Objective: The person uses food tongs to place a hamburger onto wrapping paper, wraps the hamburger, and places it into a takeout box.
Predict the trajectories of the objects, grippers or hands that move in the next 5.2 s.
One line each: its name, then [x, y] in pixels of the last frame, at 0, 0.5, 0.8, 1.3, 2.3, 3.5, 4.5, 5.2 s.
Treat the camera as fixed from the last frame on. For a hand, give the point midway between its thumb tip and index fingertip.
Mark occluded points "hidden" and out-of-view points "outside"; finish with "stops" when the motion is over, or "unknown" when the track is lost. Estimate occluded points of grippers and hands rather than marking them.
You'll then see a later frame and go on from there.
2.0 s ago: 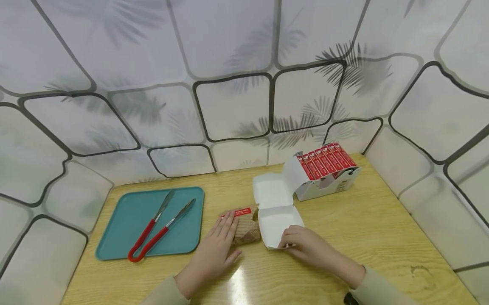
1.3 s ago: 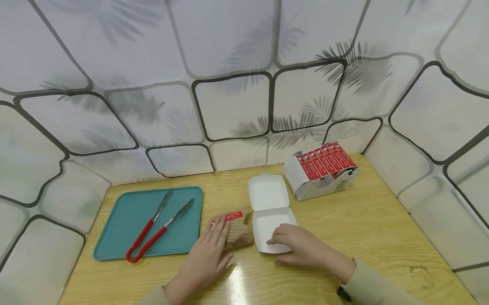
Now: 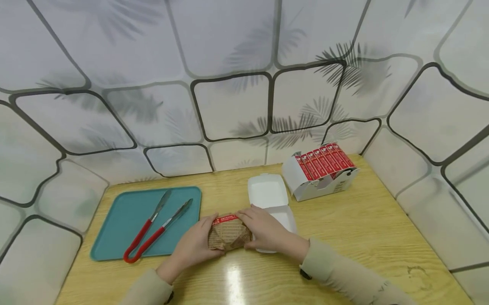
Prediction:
hamburger wrapped in brown paper: [228, 232] [225, 233] [222, 229] [229, 223] [270, 226] [270, 233] stops
left hand: [222, 232] [217, 232] [215, 228] [223, 222] [262, 224] [257, 230] stops
right hand: [239, 229] [235, 229] [234, 225] [242, 220] [282, 225] [281, 230] stops

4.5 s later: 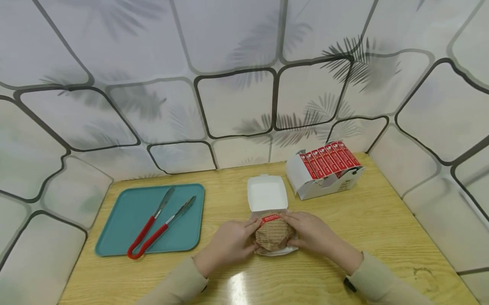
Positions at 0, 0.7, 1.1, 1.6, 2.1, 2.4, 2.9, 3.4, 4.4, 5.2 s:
left hand: [261, 232] [261, 232] [261, 233] [261, 232] [258, 229] [254, 218] [248, 206] [249, 201] stops
right hand: [284, 229] [282, 229] [281, 227] [282, 228] [289, 212] [291, 206] [287, 204] [286, 202] [283, 200] [288, 195]

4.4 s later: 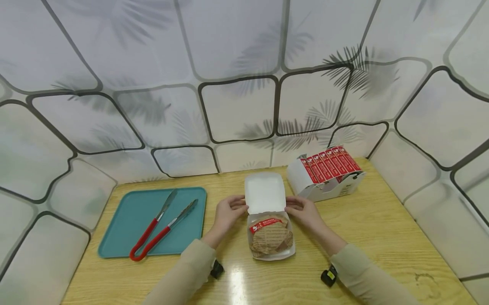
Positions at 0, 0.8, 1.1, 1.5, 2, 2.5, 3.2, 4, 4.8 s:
white and green clamshell takeout box: [268, 215] [271, 220] [272, 224] [271, 230] [272, 232] stops
left hand: [247, 202] [248, 204] [251, 207] [250, 215] [250, 226] [248, 233] [263, 240] stops
right hand: [284, 203] [290, 199] [294, 200] [291, 208] [287, 225] [287, 236] [286, 239] [286, 243] [284, 245]

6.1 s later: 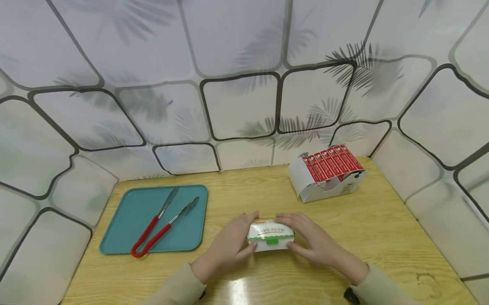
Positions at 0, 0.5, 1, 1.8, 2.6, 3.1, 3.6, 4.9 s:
white and green clamshell takeout box: [270, 234] [269, 228] stops
right hand: [279, 230] [276, 220] [275, 219] [265, 221] [267, 217] [265, 217] [264, 218] [266, 227]

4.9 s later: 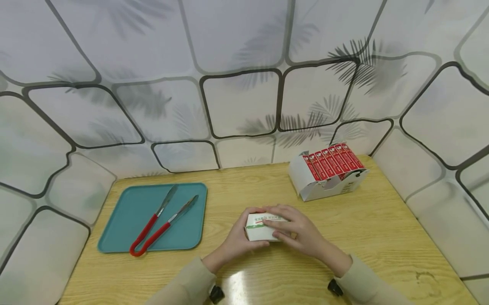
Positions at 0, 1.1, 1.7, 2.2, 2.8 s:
left hand: [267, 225] [262, 226] [257, 226] [257, 229] [258, 233]
right hand: [267, 226] [277, 221] [278, 222] stops

